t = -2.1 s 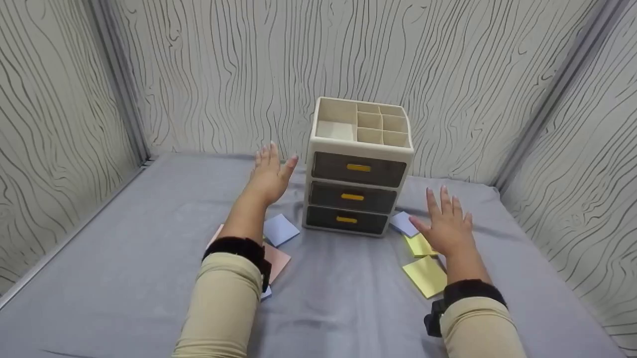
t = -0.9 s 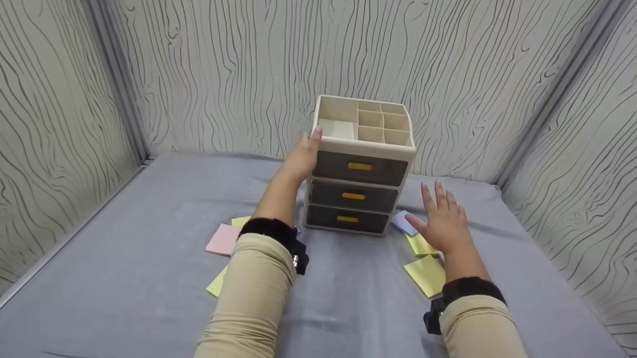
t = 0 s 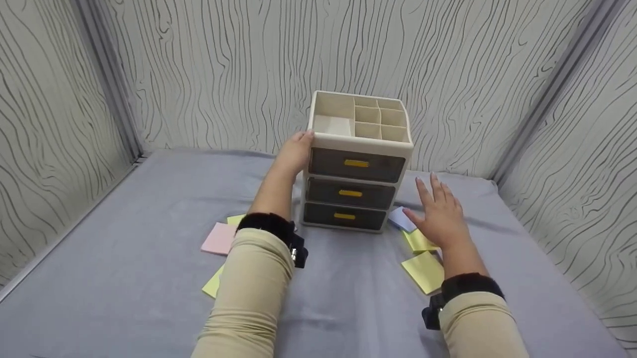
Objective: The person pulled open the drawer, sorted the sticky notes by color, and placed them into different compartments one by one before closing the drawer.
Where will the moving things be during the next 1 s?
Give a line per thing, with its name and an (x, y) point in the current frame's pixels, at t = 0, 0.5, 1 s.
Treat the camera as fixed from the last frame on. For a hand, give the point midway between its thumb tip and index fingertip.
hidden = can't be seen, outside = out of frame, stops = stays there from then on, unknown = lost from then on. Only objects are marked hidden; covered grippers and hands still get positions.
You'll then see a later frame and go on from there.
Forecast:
right hand: (418, 202) (420, 182) (392, 176)

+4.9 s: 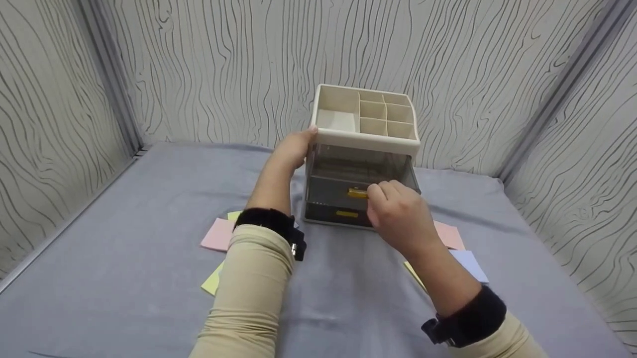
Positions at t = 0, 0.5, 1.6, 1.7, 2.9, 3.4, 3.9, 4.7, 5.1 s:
blue sticky note pad: (470, 266) (470, 266) (470, 266) (470, 266) (458, 267) (460, 263) (462, 259) (473, 186) (444, 154)
right hand: (384, 206) (386, 209) (461, 196) (462, 200) (467, 264) unknown

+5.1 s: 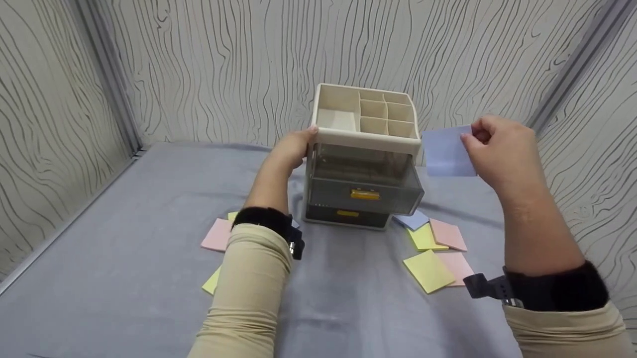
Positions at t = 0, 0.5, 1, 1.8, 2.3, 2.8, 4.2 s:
blue sticky note pad: (449, 152) (396, 151) (363, 161) (347, 168) (337, 173) (335, 179) (334, 188)
right hand: (473, 146) (421, 145) (388, 158) (368, 163) (362, 174) (360, 178) (365, 175)

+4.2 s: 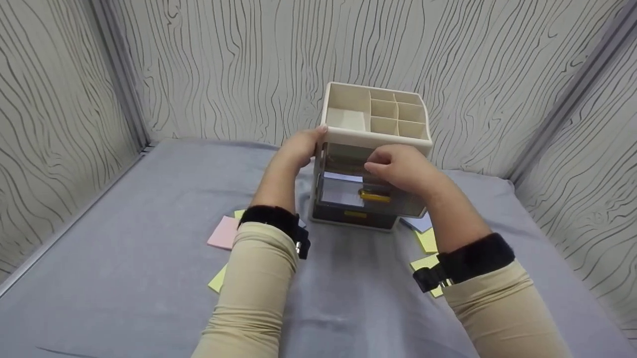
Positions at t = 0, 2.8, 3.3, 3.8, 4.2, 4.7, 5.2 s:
blue sticky note pad: (418, 224) hidden hidden hidden hidden hidden (444, 188)

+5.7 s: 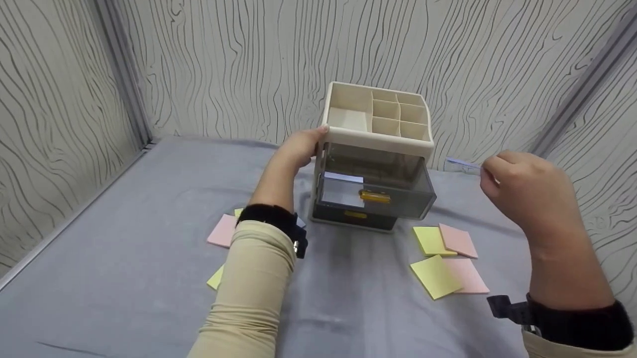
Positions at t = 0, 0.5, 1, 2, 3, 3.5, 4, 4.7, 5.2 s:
blue sticky note pad: (464, 164) (411, 156) (388, 170) (386, 188) stops
left hand: (333, 140) (334, 141) (334, 141) (334, 140) (334, 140) (334, 141) (334, 142) (326, 144) (309, 196)
right hand: (502, 183) (446, 173) (417, 178) (415, 201) (427, 165) (440, 146) (428, 151) stops

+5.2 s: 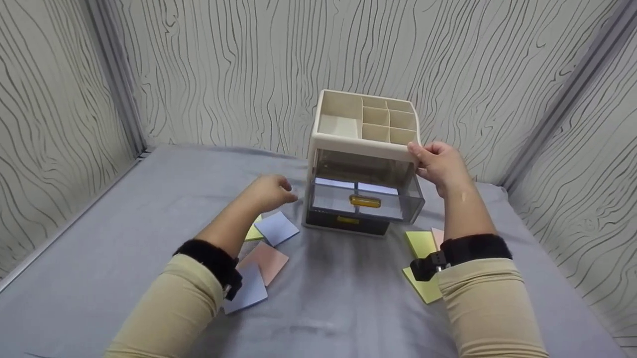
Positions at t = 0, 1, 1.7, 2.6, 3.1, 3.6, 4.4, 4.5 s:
blue sticky note pad: (248, 290) (243, 292) (242, 293) (244, 270) (261, 226) (290, 168) (342, 161) (342, 164)
left hand: (302, 202) (263, 281) (263, 281) (259, 256) (271, 212) (288, 159) (337, 152) (339, 157)

